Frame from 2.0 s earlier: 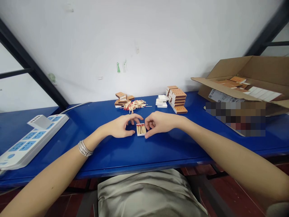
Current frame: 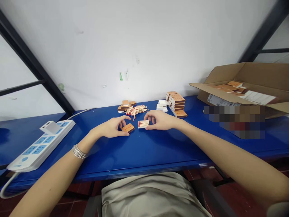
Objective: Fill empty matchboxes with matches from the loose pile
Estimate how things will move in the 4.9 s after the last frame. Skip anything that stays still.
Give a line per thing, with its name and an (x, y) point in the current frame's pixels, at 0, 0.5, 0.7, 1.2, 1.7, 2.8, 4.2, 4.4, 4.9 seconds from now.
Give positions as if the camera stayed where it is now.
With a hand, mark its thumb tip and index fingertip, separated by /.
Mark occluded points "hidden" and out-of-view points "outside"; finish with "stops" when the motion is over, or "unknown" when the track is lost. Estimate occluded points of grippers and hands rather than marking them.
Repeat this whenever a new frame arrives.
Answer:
orange matchbox sleeve: (128, 128) (132, 124) (133, 123) (139, 129) (165, 114) (181, 111) stops
red-tipped wooden match: (150, 111) (150, 111) (150, 111) (150, 111) (150, 111) (150, 111) (148, 111) (145, 116) (137, 128)
left hand: (128, 135)/(132, 120) (130, 130)/(134, 117) (132, 129)/(133, 116) (134, 134)/(135, 120) (136, 131)/(137, 119) (136, 130)/(136, 122) (128, 123)/(127, 121) stops
right hand: (146, 129)/(145, 122) (144, 129)/(142, 122) (142, 129)/(142, 122) (141, 140)/(140, 127) (168, 120)/(164, 113) (187, 112)/(188, 106) (153, 113)/(151, 113) (149, 116)/(147, 118) (138, 117)/(134, 119)

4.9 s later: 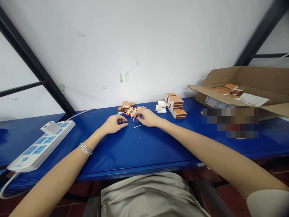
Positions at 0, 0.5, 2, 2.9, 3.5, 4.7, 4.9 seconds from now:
red-tipped wooden match: (134, 119) (133, 118) (138, 127) hidden hidden hidden hidden
left hand: (128, 124)/(127, 122) (128, 124)/(127, 122) (134, 131)/(138, 126) (139, 129)/(137, 126) (136, 126)/(137, 127) (132, 128)/(135, 124) (133, 127)/(136, 123)
right hand: (138, 118)/(134, 120) (136, 119)/(134, 121) (140, 118)/(136, 119) (144, 117)/(141, 116) (141, 116)/(140, 117) (140, 119)/(139, 118) (138, 118)/(138, 119)

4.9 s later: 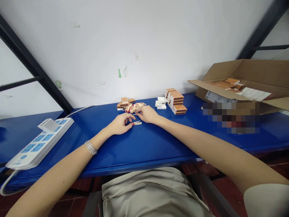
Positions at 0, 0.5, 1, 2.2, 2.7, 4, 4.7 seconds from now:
red-tipped wooden match: hidden (141, 108) (138, 115) hidden hidden hidden hidden
red-tipped wooden match: hidden hidden hidden hidden hidden (130, 106) (136, 107)
left hand: (132, 124)/(135, 120) (130, 122)/(133, 118) (129, 122)/(132, 118) (133, 113)/(130, 116) (130, 111)/(128, 113) (133, 106)/(132, 108) (138, 108)/(137, 109)
right hand: (138, 114)/(137, 116) (144, 109)/(140, 109) (140, 114)/(138, 112) (140, 118)/(137, 118) (141, 115)/(139, 114) (138, 115)/(137, 116) (137, 110)/(138, 112)

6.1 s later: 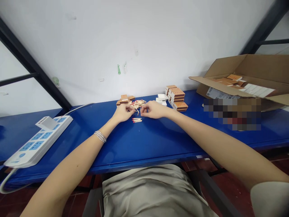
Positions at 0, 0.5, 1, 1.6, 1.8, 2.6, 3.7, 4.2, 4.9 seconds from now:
red-tipped wooden match: hidden hidden hidden hidden hidden hidden hidden (128, 106) (135, 109)
left hand: (135, 111)/(135, 112) (136, 114)/(137, 114) (133, 115)/(134, 116) (128, 112)/(130, 111) (129, 113)/(131, 111) (128, 112)/(129, 113) (130, 105)/(128, 106) (131, 105)/(129, 107) (137, 110)/(135, 112)
right hand: (143, 115)/(142, 116) (141, 111)/(138, 111) (144, 109)/(140, 109) (138, 112)/(137, 113) (138, 112)/(132, 112) (139, 115)/(136, 116) (141, 109)/(140, 111) (140, 111)/(139, 113) (137, 109)/(136, 109)

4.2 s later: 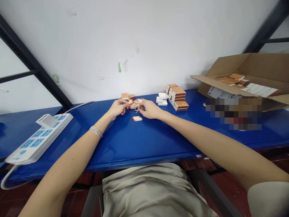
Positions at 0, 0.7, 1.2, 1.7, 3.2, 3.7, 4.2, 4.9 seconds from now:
red-tipped wooden match: (128, 104) (135, 108) (136, 115) hidden hidden hidden hidden hidden
left hand: (131, 104)/(129, 106) (137, 109)/(135, 111) (132, 110)/(134, 106) (132, 102)/(131, 99) (131, 107)/(131, 108) (138, 108)/(136, 107) (134, 100)/(132, 108) (132, 106)/(131, 112)
right hand: (140, 110)/(139, 112) (137, 108)/(136, 108) (137, 116)/(136, 115) (139, 107)/(139, 108) (146, 109)/(145, 111) (137, 109)/(138, 109) (142, 109)/(143, 110) (142, 110)/(141, 112)

